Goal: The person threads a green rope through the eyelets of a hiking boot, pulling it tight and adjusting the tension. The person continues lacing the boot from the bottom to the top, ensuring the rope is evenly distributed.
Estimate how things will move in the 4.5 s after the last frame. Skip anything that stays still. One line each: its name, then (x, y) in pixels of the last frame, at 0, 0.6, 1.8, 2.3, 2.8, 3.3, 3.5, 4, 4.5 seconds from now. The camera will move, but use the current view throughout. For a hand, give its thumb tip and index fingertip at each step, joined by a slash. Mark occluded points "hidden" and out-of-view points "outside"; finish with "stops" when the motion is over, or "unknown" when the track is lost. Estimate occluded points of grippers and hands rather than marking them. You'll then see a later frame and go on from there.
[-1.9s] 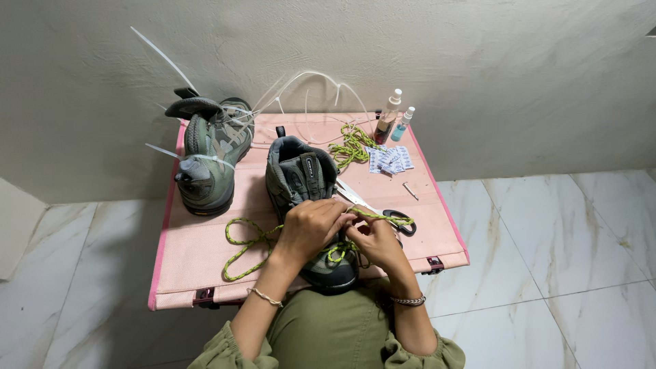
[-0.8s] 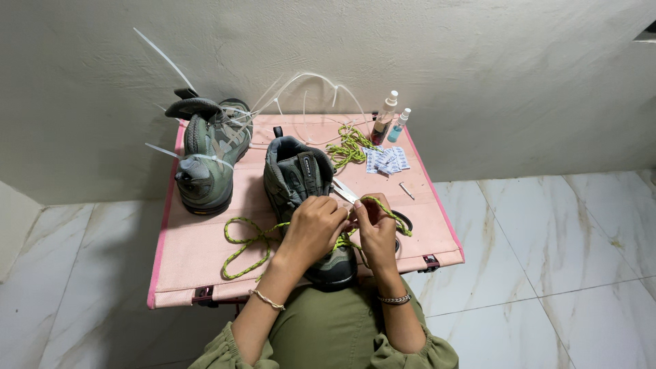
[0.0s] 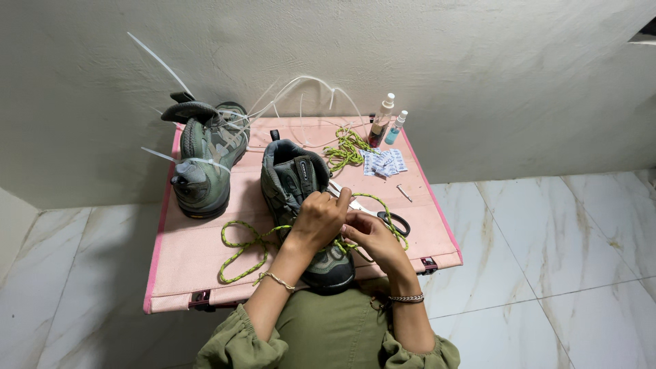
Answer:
left hand: (342, 205)/(341, 203) (349, 230)/(341, 222) (341, 213)/(342, 213) (342, 221)/(341, 216) (344, 217)/(348, 210) (344, 210)/(345, 210) (349, 231)/(338, 226) (341, 215)/(342, 215) (327, 222)/(335, 199)
right hand: (333, 226)/(333, 224) (368, 202)/(362, 203) (357, 204)/(353, 205) (349, 214)/(346, 215) (351, 211)/(341, 212) (344, 219)/(345, 220) (350, 216)/(350, 217) (345, 221)/(344, 213) (355, 208)/(345, 206)

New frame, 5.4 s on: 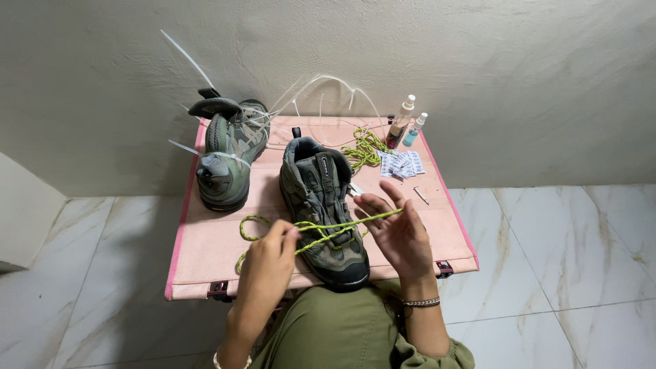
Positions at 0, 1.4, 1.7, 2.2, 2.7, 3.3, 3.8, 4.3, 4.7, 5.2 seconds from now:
green rope lace: (326, 230) (300, 248) (288, 249) (301, 236) (297, 244) (295, 253) (295, 255) (307, 262) (314, 251) (310, 273)
left hand: (294, 232)/(296, 239) (349, 256)/(353, 262) (327, 225)/(343, 235) (284, 237)/(277, 241) (285, 213)/(282, 211) (351, 278)/(349, 279) (359, 279)/(352, 280) (294, 222)/(315, 221) (362, 302)/(346, 313) (254, 204)/(277, 204)
right hand: (407, 201)/(381, 186) (383, 212)/(384, 223) (358, 243)/(347, 250) (358, 216)/(365, 204) (330, 244)/(332, 238) (329, 252)/(326, 255) (335, 248)/(332, 240) (320, 269)/(322, 272) (352, 240)/(344, 248) (332, 296)/(313, 290)

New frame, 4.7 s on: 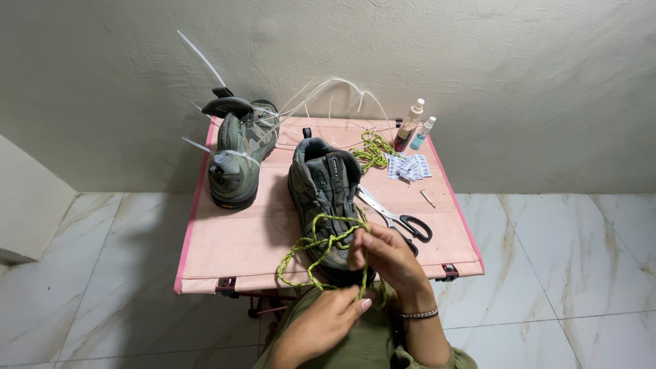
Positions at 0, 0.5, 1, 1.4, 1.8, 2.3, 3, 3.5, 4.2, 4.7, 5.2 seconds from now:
green rope lace: (324, 250) (321, 272) (325, 257) (349, 268) (347, 261) (351, 261) (337, 259) (341, 287) (355, 261) (365, 260) (344, 267)
left hand: (370, 302)/(354, 313) (267, 203)/(289, 203) (371, 279)/(363, 294) (337, 218)/(332, 209) (343, 212)/(331, 203) (348, 208)/(336, 210) (342, 200)/(332, 208) (371, 209)/(368, 205) (360, 206)/(360, 197) (356, 260)/(358, 245) (319, 231)/(329, 223)
right hand: (363, 241)/(355, 249) (342, 295)/(323, 289) (381, 217)/(375, 211) (374, 215)/(361, 217) (346, 222)/(359, 213) (355, 215)/(359, 216) (350, 210)/(358, 211) (364, 211)/(356, 211) (402, 201)/(395, 201) (371, 217)/(370, 222) (372, 222)/(373, 227)

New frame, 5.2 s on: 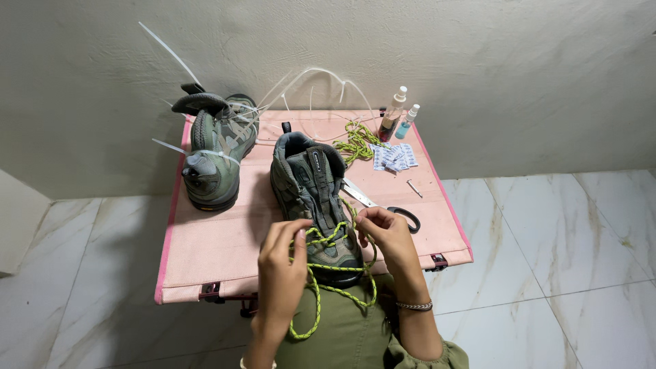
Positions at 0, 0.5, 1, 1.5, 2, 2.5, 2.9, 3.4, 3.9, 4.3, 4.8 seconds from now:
green rope lace: (328, 268) (336, 263) (316, 244) (345, 266) (346, 274) (343, 276) (331, 266) (331, 266) (330, 268) (329, 269) (324, 271)
left hand: (300, 233)/(310, 223) (326, 267)/(323, 249) (262, 220)/(260, 222) (341, 241)/(343, 219) (352, 252)/(340, 234) (339, 218)/(343, 213) (341, 215)/(337, 215) (345, 214)/(336, 214) (349, 211)/(341, 209) stops
right hand: (356, 219)/(357, 223) (372, 207)/(374, 208) (356, 221)/(358, 226) (350, 230)/(351, 229) (350, 229)/(350, 230) (348, 229)/(349, 229) (346, 231)/(348, 231) (348, 228)/(350, 228) (348, 224)/(350, 227) stops

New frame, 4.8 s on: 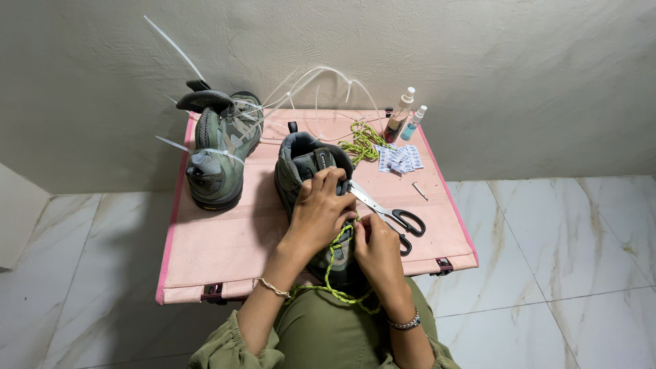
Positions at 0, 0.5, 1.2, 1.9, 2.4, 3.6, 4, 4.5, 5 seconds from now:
right hand: (358, 224)/(360, 228) (365, 222)/(362, 228) (361, 225)/(361, 233) (351, 229)/(357, 235) (353, 221)/(358, 228) (344, 221)/(350, 217) stops

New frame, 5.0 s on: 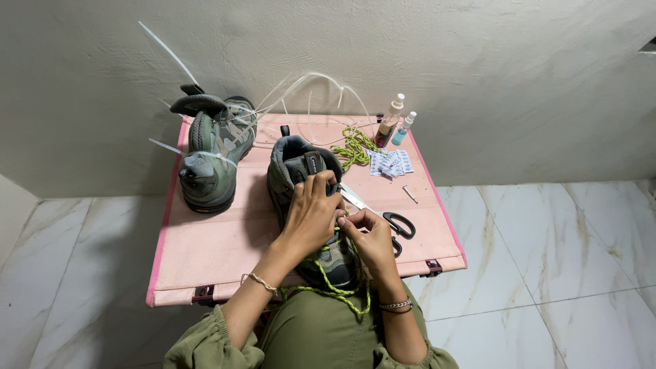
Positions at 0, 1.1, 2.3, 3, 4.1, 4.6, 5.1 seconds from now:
green rope lace: (327, 280) (345, 287) (345, 288) (336, 269) (331, 261) (328, 254) (343, 238)
left hand: (342, 213)/(335, 213) (348, 180)/(345, 183) (346, 209)/(341, 208) (343, 209)/(339, 206) (339, 200)/(344, 201) (352, 193)/(342, 188) (349, 211)/(347, 207)
right hand: (338, 220)/(343, 219) (336, 219)/(342, 215) (339, 219)/(341, 211) (340, 209)/(338, 206) (346, 219)/(342, 204) (347, 206)/(344, 210) (366, 196)/(365, 196)

